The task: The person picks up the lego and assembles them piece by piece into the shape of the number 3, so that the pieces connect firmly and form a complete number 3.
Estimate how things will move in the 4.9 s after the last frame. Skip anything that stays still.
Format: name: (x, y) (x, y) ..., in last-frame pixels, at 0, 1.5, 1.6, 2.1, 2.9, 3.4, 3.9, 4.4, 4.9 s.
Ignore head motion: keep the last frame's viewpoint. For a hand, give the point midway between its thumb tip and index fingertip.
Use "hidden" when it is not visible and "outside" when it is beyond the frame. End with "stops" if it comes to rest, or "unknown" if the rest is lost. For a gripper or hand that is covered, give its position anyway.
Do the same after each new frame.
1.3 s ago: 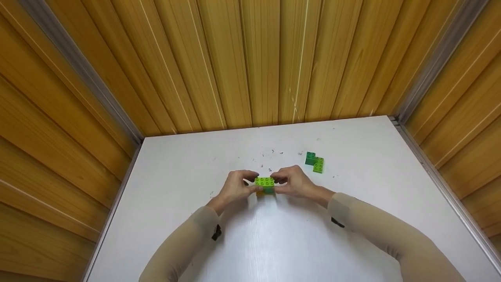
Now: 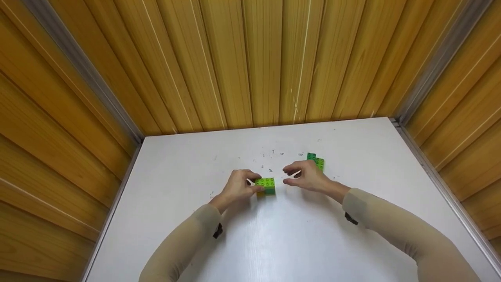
right hand: (287, 179) (311, 165) (313, 164) (316, 162) (316, 160) (317, 160) (317, 161) (316, 161) (311, 162)

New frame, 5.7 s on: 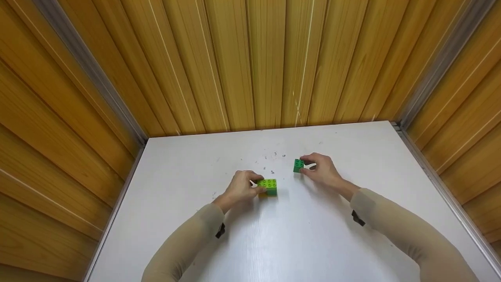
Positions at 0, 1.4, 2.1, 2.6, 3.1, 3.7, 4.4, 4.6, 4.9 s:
dark green square lego brick: (299, 165) (288, 171) (281, 174) (276, 175) (273, 177) stops
left hand: (270, 187) (271, 187) (271, 185) (272, 182) (276, 178) stops
right hand: (304, 167) (293, 173) (285, 177) (281, 179) (278, 179) stops

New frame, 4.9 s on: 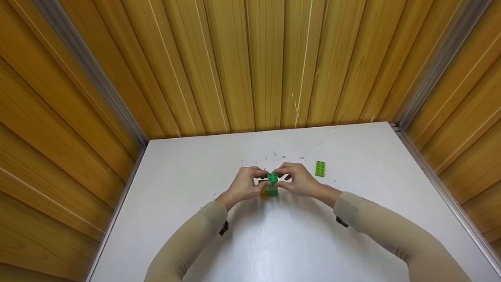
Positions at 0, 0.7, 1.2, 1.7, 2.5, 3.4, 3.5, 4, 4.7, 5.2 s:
right hand: (277, 182) (283, 180) (294, 179) (300, 179) (307, 177) (321, 173) stops

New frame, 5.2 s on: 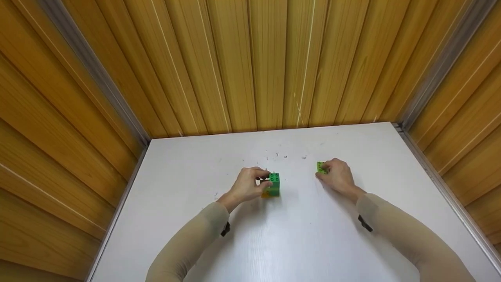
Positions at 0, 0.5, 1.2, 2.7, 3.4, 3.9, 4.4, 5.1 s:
lime green flat lego brick: (322, 168) (319, 167) (318, 168) (305, 167) (300, 164) (296, 165) (292, 165) (285, 167)
right hand: (324, 174) (324, 174) (324, 173) (311, 172) (307, 169) (302, 169) (298, 170) (291, 172)

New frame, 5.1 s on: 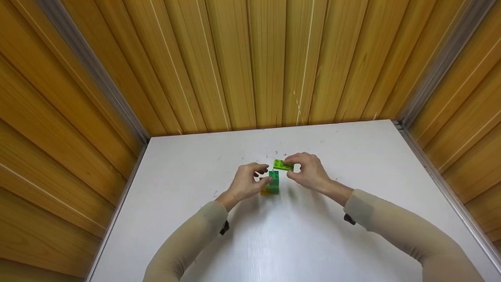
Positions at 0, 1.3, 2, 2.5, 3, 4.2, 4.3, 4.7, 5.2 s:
lime green flat lego brick: (283, 165) (272, 169) (269, 171) (268, 173) (269, 173) (269, 174) (269, 173) (271, 171) (273, 166)
right hand: (290, 170) (281, 171) (280, 174) (279, 176) (279, 176) (281, 177) (281, 177) (281, 173) (284, 169)

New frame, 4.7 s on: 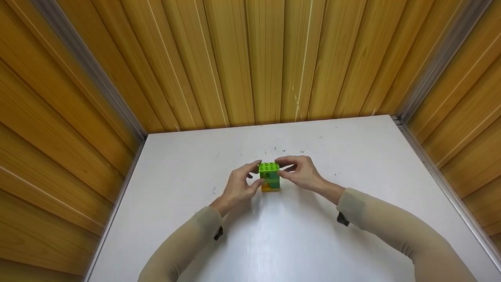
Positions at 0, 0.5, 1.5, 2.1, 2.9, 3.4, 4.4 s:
green and yellow lego assembly: (271, 183) (273, 184) (275, 180) (275, 175) (276, 175) (277, 175) (278, 181)
dark green square lego brick: (274, 175) (277, 171) (278, 164) (277, 157) (278, 157) (278, 158) (280, 164)
lime green flat lego brick: (269, 167) (271, 162) (272, 156) (271, 149) (273, 152) (273, 152) (275, 159)
left hand: (267, 173) (271, 170) (270, 164) (269, 159) (271, 163) (272, 163) (273, 169)

